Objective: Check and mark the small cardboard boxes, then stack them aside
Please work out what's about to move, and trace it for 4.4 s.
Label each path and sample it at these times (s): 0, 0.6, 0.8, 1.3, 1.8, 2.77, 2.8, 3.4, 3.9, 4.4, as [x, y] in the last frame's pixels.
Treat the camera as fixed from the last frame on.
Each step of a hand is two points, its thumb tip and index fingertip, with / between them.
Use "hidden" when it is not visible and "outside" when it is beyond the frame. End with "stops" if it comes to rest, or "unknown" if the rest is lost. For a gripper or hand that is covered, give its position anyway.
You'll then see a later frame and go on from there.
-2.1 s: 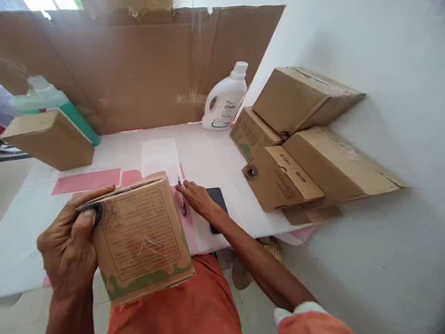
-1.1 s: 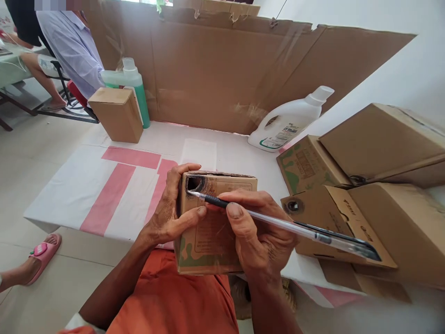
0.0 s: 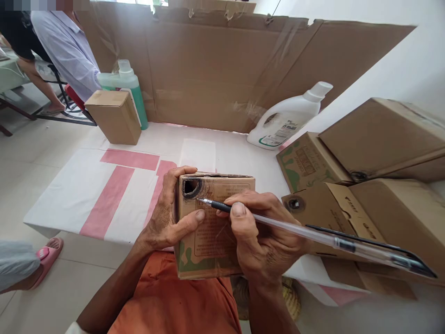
cardboard box with green pattern and printed text: [212, 227] [209, 231] [200, 227] [213, 231] [211, 232] hidden hidden hidden [203, 232] [200, 228]
clear pen with black grip: [306, 232] [259, 166] [226, 178] [220, 176] stops
black smartphone: [253, 229] [253, 229] [253, 229] [253, 226] [248, 232] [212, 275] [210, 272] [200, 255] [289, 257] [250, 216]
left hand: [205, 213]/[195, 172] [195, 217]/[187, 175] [188, 210]/[179, 172] [203, 216]/[194, 174] [201, 216]/[191, 175] unknown
right hand: [234, 202]/[228, 207] [251, 159]/[243, 154] [228, 175]/[221, 176] [237, 210]/[255, 212] [232, 233]/[241, 233] [240, 232]/[171, 252] [238, 230]/[171, 251] [233, 235]/[171, 259] [339, 253]/[241, 240] [264, 205]/[252, 222]

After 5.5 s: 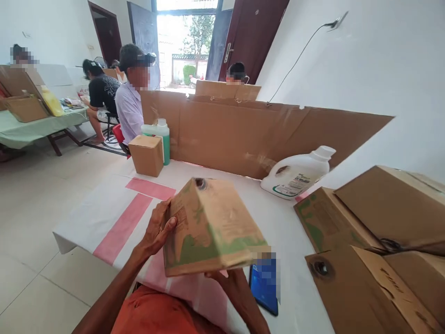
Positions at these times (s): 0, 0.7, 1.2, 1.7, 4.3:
cardboard box with green pattern and printed text: [212, 227] [172, 204] [183, 185] [191, 171] hidden
flat brown cardboard box with round black mark: [365, 297] [365, 297] hidden hidden [404, 320]
small plain cardboard box: [147, 154] [147, 154] [147, 154] [146, 152] [132, 163]
left hand: [174, 217]/[175, 199] [135, 194]/[150, 186] [154, 164]/[126, 155] [154, 161]/[124, 144] [403, 263]/[377, 253]

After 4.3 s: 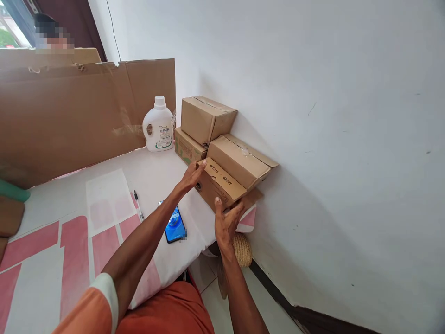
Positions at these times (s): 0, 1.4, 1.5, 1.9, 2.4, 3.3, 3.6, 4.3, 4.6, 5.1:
clear pen with black grip: [138, 205] [138, 205] [138, 205] [138, 205] [138, 205] [138, 205] [138, 205] [133, 211] [134, 212] [112, 230]
flat brown cardboard box with round black mark: [219, 186] [96, 246] [99, 249] [100, 249] [92, 243] [99, 269] [98, 270] [98, 263] [101, 261] [113, 253]
left hand: [207, 158]/[205, 158] [40, 253]/[64, 238] [55, 253]/[67, 244] [64, 264]/[62, 258] [48, 247]/[63, 230] [75, 256]/[72, 236] [71, 261]/[66, 241] [71, 252]/[71, 243] [74, 261]/[69, 245] [96, 250]/[87, 233]
right hand: [219, 198]/[238, 194] [122, 267]/[106, 261] [116, 291]/[103, 277] [125, 240]/[131, 227] [100, 283]/[90, 268] [84, 238]/[82, 225] [84, 237]/[80, 233] [142, 210]/[132, 206] [140, 203]/[136, 208] [97, 234]/[98, 233]

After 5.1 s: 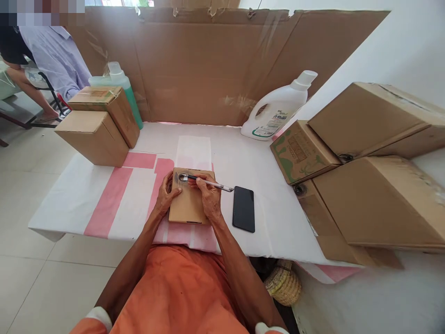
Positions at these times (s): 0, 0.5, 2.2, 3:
clear pen with black grip: [207, 182] [197, 181] [223, 175] [221, 179]
right hand: [195, 178]/[192, 177] [188, 179]/[184, 178] [215, 177]/[218, 181] [229, 215]/[243, 214]

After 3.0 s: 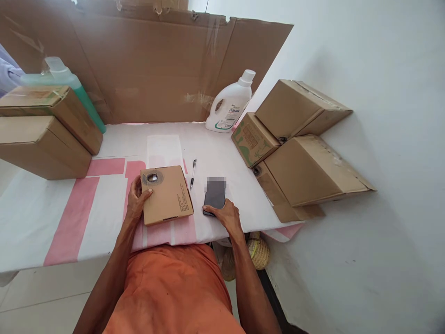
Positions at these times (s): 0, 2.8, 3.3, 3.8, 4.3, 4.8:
black smartphone: [214, 197] [155, 192] [153, 192] [157, 191] [178, 186] [216, 189]
flat brown cardboard box with round black mark: [167, 194] hidden hidden [180, 185] [155, 196] [164, 193]
right hand: [204, 207]/[216, 203] [165, 183]/[143, 192] [166, 181]/[142, 194] [171, 181]/[145, 192] [195, 178]/[167, 192] [229, 182]/[209, 190]

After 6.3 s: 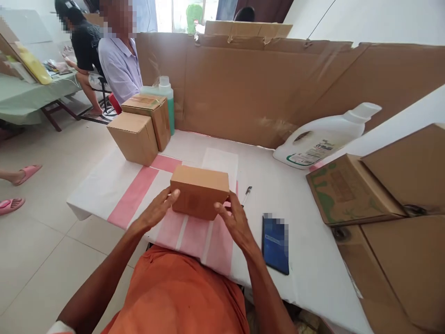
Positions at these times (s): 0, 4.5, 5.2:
flat brown cardboard box with round black mark: [200, 191] [118, 149] [118, 149]
taped plain cardboard box: [410, 269] [234, 165] [226, 166]
left hand: [177, 192]/[182, 187] [205, 173]/[202, 174] [209, 192]/[211, 177]
right hand: [216, 204]/[220, 186] [264, 167]/[236, 163] [237, 178]/[228, 172]

